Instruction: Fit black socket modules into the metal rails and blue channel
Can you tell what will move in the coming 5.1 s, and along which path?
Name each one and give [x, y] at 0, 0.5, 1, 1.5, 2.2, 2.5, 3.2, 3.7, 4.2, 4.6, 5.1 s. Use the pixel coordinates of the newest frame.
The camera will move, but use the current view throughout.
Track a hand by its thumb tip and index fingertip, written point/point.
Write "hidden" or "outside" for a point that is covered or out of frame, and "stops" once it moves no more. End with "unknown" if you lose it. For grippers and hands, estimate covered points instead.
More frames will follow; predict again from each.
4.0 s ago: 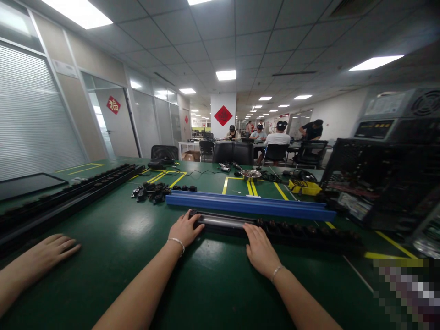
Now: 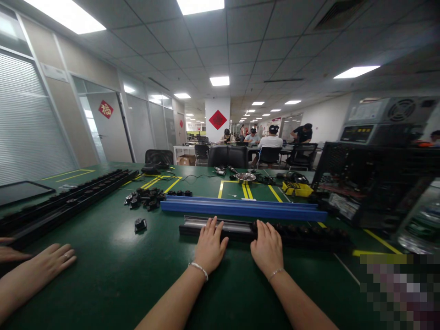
black socket module: [254, 226] [254, 227] [252, 226] [249, 226] [243, 225] [242, 225] [238, 226] [235, 225] [230, 225] [226, 224] [221, 223]
left hand: [224, 238]/[222, 223] [224, 244]/[222, 228] [224, 244]/[222, 228] [224, 244]/[222, 228] [224, 245]/[223, 227] [233, 249]/[236, 230] [248, 246]/[245, 226] [245, 245]/[243, 226] [238, 242]/[237, 225] [233, 240]/[233, 225] [228, 238]/[228, 225]
right hand: [259, 238]/[257, 222] [258, 239]/[258, 223] [257, 240]/[256, 223] [256, 240]/[254, 227] [252, 243]/[248, 227] [251, 244]/[247, 226] [253, 244]/[248, 228] stops

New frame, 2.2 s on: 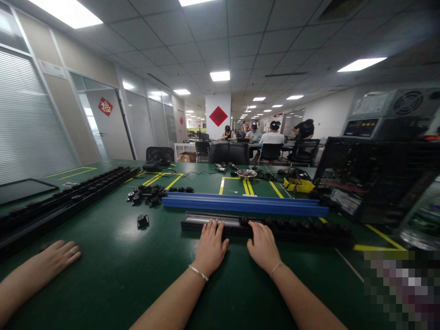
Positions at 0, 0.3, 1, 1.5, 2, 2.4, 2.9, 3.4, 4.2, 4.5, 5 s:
black socket module: [244, 221] [243, 221] [239, 221] [237, 221] [231, 221] [227, 220] [222, 219] [216, 218] [210, 217] [207, 217] [202, 216]
left hand: [226, 240]/[224, 222] [234, 244]/[237, 225] [250, 241]/[247, 222] [246, 240]/[244, 222] [239, 237]/[238, 221] [235, 235]/[234, 221] [229, 234]/[229, 221] [223, 232]/[223, 220] [216, 231]/[217, 219] [214, 231]/[213, 218] [209, 230]/[208, 218]

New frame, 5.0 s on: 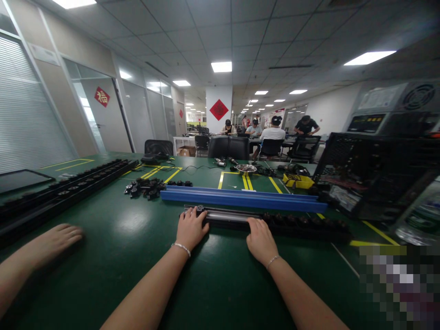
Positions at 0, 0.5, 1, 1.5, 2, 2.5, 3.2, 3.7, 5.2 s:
black socket module: [200, 210] [194, 210] [191, 210] [187, 209] [186, 210] [184, 210] [142, 217] hidden [139, 220]
left hand: [207, 223]/[206, 212] [204, 221]/[200, 211] [200, 218]/[196, 211] [196, 215]/[192, 213] [194, 215]/[191, 212] [192, 214]/[189, 211] [155, 213]/[149, 213] [163, 209]/[154, 202] [207, 231]/[204, 215]
right hand: [253, 234]/[246, 221] [253, 234]/[246, 221] [253, 234]/[246, 221] [253, 233]/[247, 221] [253, 234]/[246, 221] [253, 234]/[246, 221] [253, 234]/[246, 221] [253, 234]/[246, 221] [263, 230]/[264, 212]

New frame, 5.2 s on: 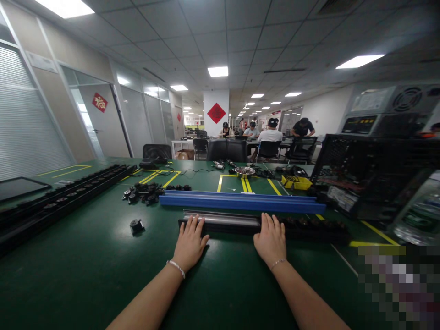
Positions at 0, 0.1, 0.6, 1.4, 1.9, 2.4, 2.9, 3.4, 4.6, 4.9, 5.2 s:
black socket module: hidden hidden hidden [256, 221] [255, 221] [248, 220] [243, 219] [237, 220] [229, 218] [225, 217] [219, 216]
right hand: [263, 233]/[263, 215] [262, 232]/[263, 215] [260, 231]/[263, 215] [257, 233]/[258, 215] [259, 233]/[260, 218] [255, 235]/[253, 218] [252, 236]/[248, 219] [252, 238]/[246, 219] [253, 237]/[246, 222] stops

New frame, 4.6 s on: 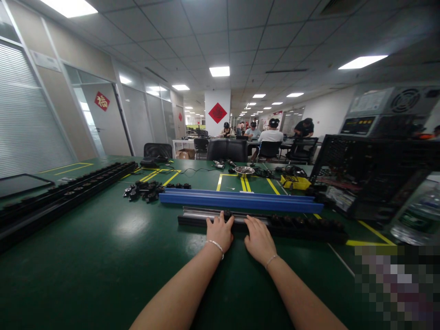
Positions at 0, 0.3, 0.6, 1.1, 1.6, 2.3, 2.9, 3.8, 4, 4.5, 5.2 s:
black socket module: [227, 215] [223, 215] [217, 214] [208, 213] [197, 212] [193, 211] [186, 211] [155, 216] [146, 217] stops
left hand: [231, 234]/[233, 217] [227, 233]/[229, 217] [220, 231]/[223, 216] [212, 229]/[214, 215] [200, 227]/[203, 214] [197, 228]/[200, 210] [197, 219]/[192, 209] [166, 215]/[160, 212] [161, 216]/[153, 214] [168, 212]/[158, 209] [203, 242]/[200, 222]
right hand: [250, 235]/[244, 220] [250, 235]/[245, 221] [250, 235]/[245, 221] [250, 235]/[245, 221] [251, 234]/[245, 221] [250, 234]/[245, 221] [250, 234]/[245, 221] [250, 234]/[245, 221] [250, 234]/[245, 220] [250, 233]/[244, 220] [261, 229]/[264, 216]

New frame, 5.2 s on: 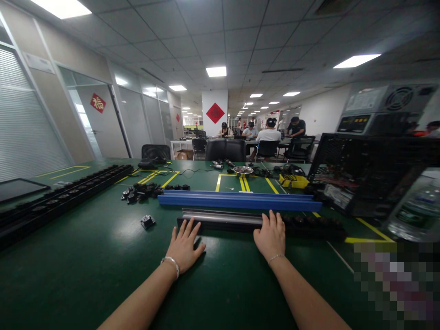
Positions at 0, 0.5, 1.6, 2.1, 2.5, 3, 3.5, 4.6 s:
black socket module: hidden hidden [257, 218] [254, 219] [253, 219] [251, 219] [243, 219] [236, 217]
left hand: [203, 244]/[200, 223] [201, 241]/[200, 223] [204, 239]/[203, 220] [230, 237]/[219, 218] [236, 240]/[236, 221] [244, 242]/[247, 221] [250, 239]/[250, 218] [244, 238]/[244, 218]
right hand: [261, 229]/[263, 215] [260, 229]/[259, 218] [256, 230]/[257, 213] [258, 229]/[259, 215] [256, 229]/[256, 215] [255, 231]/[256, 214] [254, 234]/[251, 214] [258, 234]/[254, 223]

